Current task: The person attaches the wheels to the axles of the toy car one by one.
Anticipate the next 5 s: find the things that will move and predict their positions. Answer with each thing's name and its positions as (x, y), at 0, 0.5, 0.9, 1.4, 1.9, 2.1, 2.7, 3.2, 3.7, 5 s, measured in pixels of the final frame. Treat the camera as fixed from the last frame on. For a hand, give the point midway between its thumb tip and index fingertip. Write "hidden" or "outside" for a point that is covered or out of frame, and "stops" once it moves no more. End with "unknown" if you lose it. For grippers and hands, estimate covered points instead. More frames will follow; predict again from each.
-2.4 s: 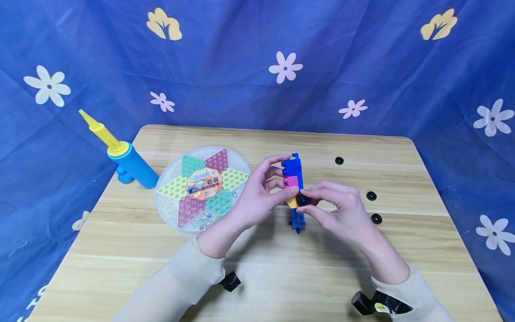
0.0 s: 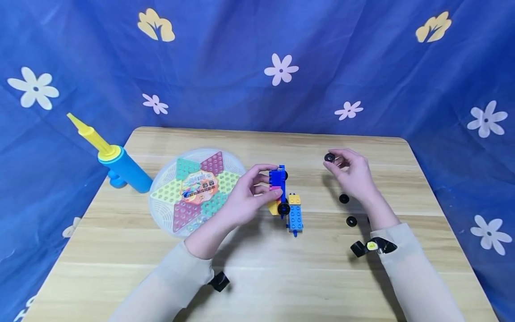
yellow, pink and dark blue block car: (278, 191) (281, 191) (283, 193) (286, 195) (287, 196) (288, 196) (288, 199) (288, 200) (286, 202) (285, 197)
black toy wheel: (283, 208) (287, 210) (289, 213) (292, 214) (293, 215) (293, 216) (295, 217) (294, 220) (294, 222) (287, 218)
black toy wheel: (329, 158) (322, 164) (312, 176) (301, 185) (295, 186) (296, 186) (297, 188) (296, 188) (295, 191) (294, 194)
left hand: (266, 180) (269, 180) (271, 181) (273, 182) (275, 182) (276, 184) (278, 186) (277, 188) (276, 188) (271, 189)
right hand: (315, 157) (306, 165) (295, 176) (283, 184) (278, 187) (280, 186) (281, 187) (280, 189) (278, 193) (281, 195)

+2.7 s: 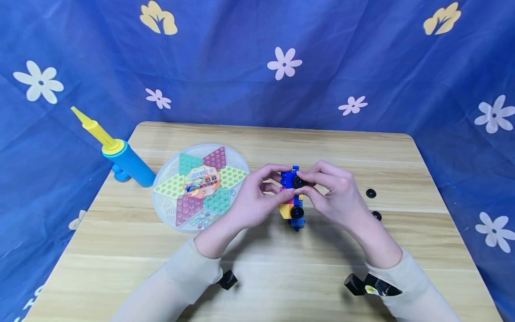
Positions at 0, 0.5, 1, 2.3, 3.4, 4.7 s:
yellow, pink and dark blue block car: (291, 194) (290, 195) (289, 198) (287, 193) (288, 190) (292, 175)
left hand: (280, 182) (280, 184) (279, 183) (273, 184) (278, 190) (271, 174)
right hand: (284, 182) (282, 185) (280, 188) (284, 190) (284, 193) (294, 177)

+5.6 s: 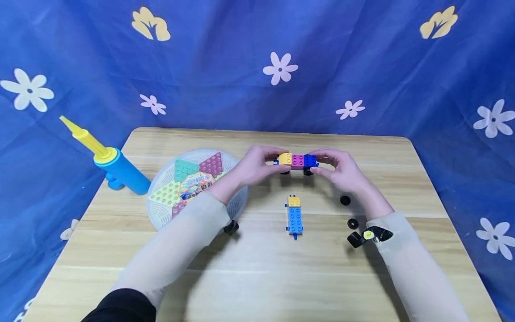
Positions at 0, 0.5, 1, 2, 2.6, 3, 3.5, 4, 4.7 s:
light blue and yellow block car: (295, 217) (295, 217) (295, 217) (295, 217) (295, 217) (295, 217) (295, 215) (296, 208) (290, 200)
black toy wheel: (352, 224) (352, 224) (352, 224) (352, 224) (352, 224) (352, 224) (353, 224) (354, 215) (335, 211)
left hand: (275, 160) (279, 154) (279, 152) (278, 195) (283, 215) (283, 215) (283, 214) (283, 206) (278, 199)
right hand: (297, 163) (298, 158) (300, 156) (324, 180) (336, 212) (338, 224) (337, 225) (339, 215) (321, 215)

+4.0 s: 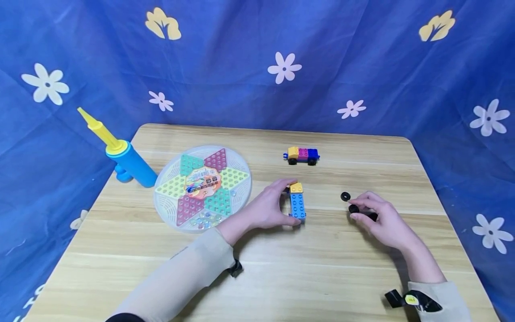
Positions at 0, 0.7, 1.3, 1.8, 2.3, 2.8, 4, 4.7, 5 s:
light blue and yellow block car: (297, 201) (292, 191) (289, 182) (291, 184) (290, 187) stops
black toy wheel: (353, 209) (334, 204) (315, 194) (305, 200) (303, 203) (303, 206) (309, 204) (304, 207) (303, 209)
left hand: (285, 200) (281, 191) (276, 183) (276, 185) (275, 189) (275, 191) (283, 188) stops
right hand: (339, 210) (321, 208) (303, 197) (293, 203) (290, 206) (290, 207) (298, 207) (291, 210) (289, 212)

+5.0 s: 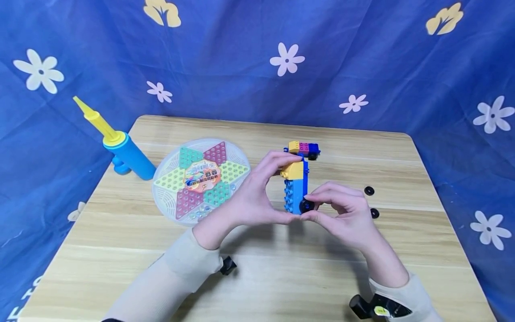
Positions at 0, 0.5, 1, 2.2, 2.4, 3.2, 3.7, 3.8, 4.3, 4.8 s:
light blue and yellow block car: (296, 186) (298, 180) (297, 180) (291, 183) (288, 183) (275, 183) (277, 184) (279, 184) (287, 189) (289, 193)
black toy wheel: (306, 207) (303, 203) (302, 202) (295, 204) (293, 203) (279, 203) (282, 204) (284, 204) (292, 210) (294, 213)
black toy wheel: (374, 213) (374, 213) (374, 213) (374, 213) (374, 213) (374, 213) (370, 207) (370, 204) (354, 190) (330, 184)
left hand: (287, 188) (287, 184) (287, 184) (283, 173) (280, 172) (266, 173) (268, 174) (270, 175) (278, 179) (280, 181)
right hand: (292, 209) (292, 205) (292, 203) (306, 202) (318, 197) (357, 200) (355, 210) (355, 207) (341, 196) (318, 190)

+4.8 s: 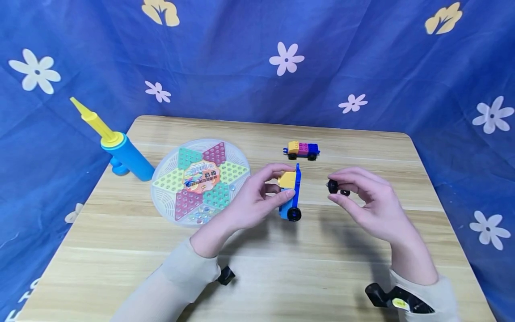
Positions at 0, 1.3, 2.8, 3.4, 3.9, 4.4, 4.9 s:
black toy wheel: (332, 186) (303, 186) (303, 183) (298, 184) (295, 183) (294, 185) (295, 189)
right hand: (318, 191) (289, 189) (288, 185) (283, 188) (282, 187) (284, 188) (286, 193)

